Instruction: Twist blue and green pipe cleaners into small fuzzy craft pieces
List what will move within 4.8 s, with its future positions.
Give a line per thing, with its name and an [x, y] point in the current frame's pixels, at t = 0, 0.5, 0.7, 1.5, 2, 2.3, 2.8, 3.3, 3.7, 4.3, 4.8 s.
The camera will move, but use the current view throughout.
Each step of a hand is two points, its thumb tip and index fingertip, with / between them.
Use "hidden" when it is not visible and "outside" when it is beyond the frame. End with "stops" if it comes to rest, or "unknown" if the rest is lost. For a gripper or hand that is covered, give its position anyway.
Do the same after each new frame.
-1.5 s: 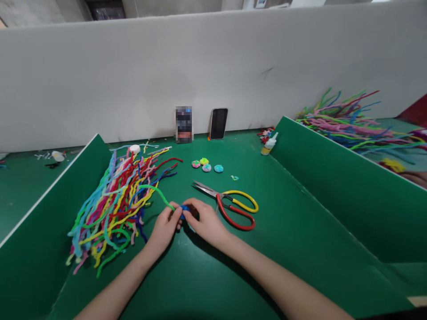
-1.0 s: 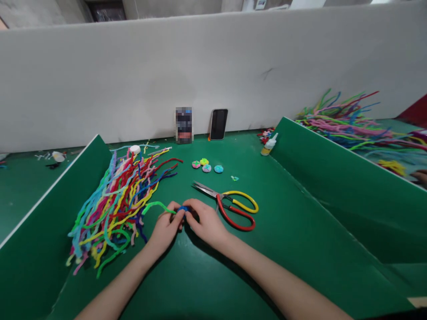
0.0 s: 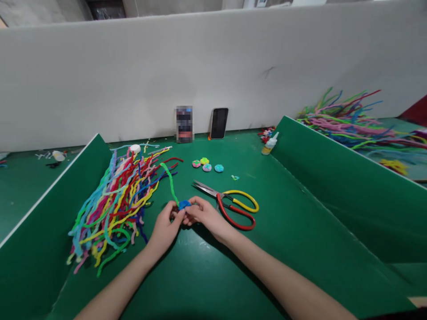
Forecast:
left hand: [185, 210]/[182, 213] [185, 212]/[185, 215] [183, 209]/[182, 214] [185, 217]/[184, 218] [189, 216]/[183, 218] [188, 217]/[184, 216] [184, 207]/[181, 209] [182, 210]/[180, 211] [185, 205]/[185, 200] [185, 205]/[185, 204] [183, 207]/[180, 203]
right hand: [184, 208]/[187, 207] [187, 210]/[187, 216] [186, 207]/[187, 213] [186, 214]/[184, 217] [185, 212]/[186, 211] [184, 211]/[187, 210] [195, 194]/[192, 195] [201, 187]/[197, 191] [203, 188]/[198, 189] [203, 187]/[199, 191] [198, 192]/[191, 184]

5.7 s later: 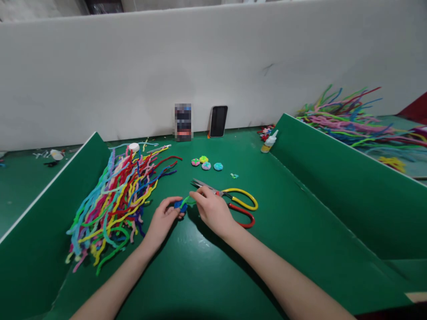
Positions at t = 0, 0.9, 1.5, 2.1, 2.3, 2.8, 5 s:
left hand: [182, 207]/[182, 199] [182, 210]/[183, 202] [182, 207]/[178, 200] [178, 209]/[176, 199] [181, 211]/[180, 201] [181, 211]/[179, 201] [218, 277]/[220, 261]
right hand: [200, 200]/[189, 198] [185, 212]/[179, 213] [190, 201]/[187, 204] [187, 206]/[183, 208] stops

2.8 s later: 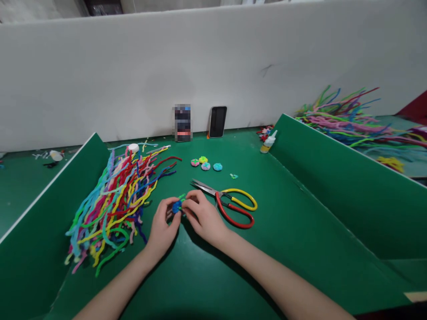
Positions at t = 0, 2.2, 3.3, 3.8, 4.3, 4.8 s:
blue pipe cleaner coil with green tail: [177, 206] [179, 207] [181, 208] [181, 215] stops
left hand: [180, 211]/[178, 201] [216, 278]/[218, 262] [185, 213]/[185, 204] [184, 206]/[187, 211] [183, 204]/[185, 214] [182, 202]/[188, 209]
right hand: [185, 208]/[180, 210] [185, 208]/[182, 208] [190, 203]/[182, 208] [189, 202]/[186, 207] [188, 199]/[192, 203] [193, 191]/[196, 196]

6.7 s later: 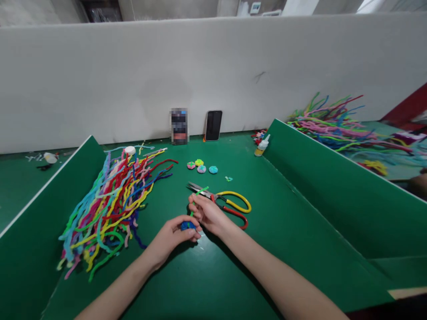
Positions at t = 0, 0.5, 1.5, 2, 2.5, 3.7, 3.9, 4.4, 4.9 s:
blue pipe cleaner coil with green tail: [187, 226] [192, 229] [186, 224] [193, 231] [184, 223] [180, 209] [180, 210] [181, 213] [185, 212]
left hand: [199, 230]/[200, 226] [191, 218]/[201, 226] [181, 209]/[194, 216] [190, 217]/[200, 223] [176, 209]/[189, 213] [176, 211]/[182, 205] [175, 212]/[183, 208] [178, 215]/[178, 222] [175, 215]/[180, 222]
right hand: [190, 192]/[192, 201] [192, 191]/[193, 199] [188, 198]/[184, 203] [186, 197]/[187, 205] [188, 194]/[185, 195] [179, 213]/[175, 205] [176, 217]/[175, 205] [175, 216]/[174, 214] [176, 221]/[177, 216]

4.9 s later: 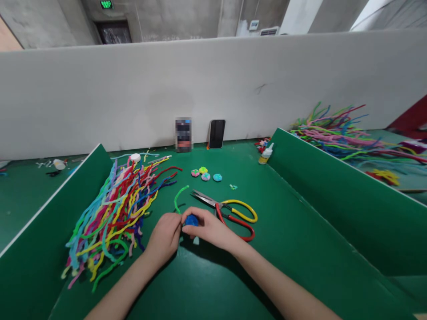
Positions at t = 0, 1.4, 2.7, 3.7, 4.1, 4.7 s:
blue pipe cleaner coil with green tail: [191, 220] [183, 213] stops
left hand: [181, 223]/[186, 230] [178, 216]/[180, 217] [184, 220]/[183, 211] [185, 221]/[185, 210] [185, 220]/[185, 211] [186, 219]/[189, 215]
right hand: [183, 230]/[184, 225] [183, 217]/[178, 208] [186, 213]/[185, 215] [187, 214]/[183, 222] [184, 215]/[184, 220] [185, 223]/[177, 220]

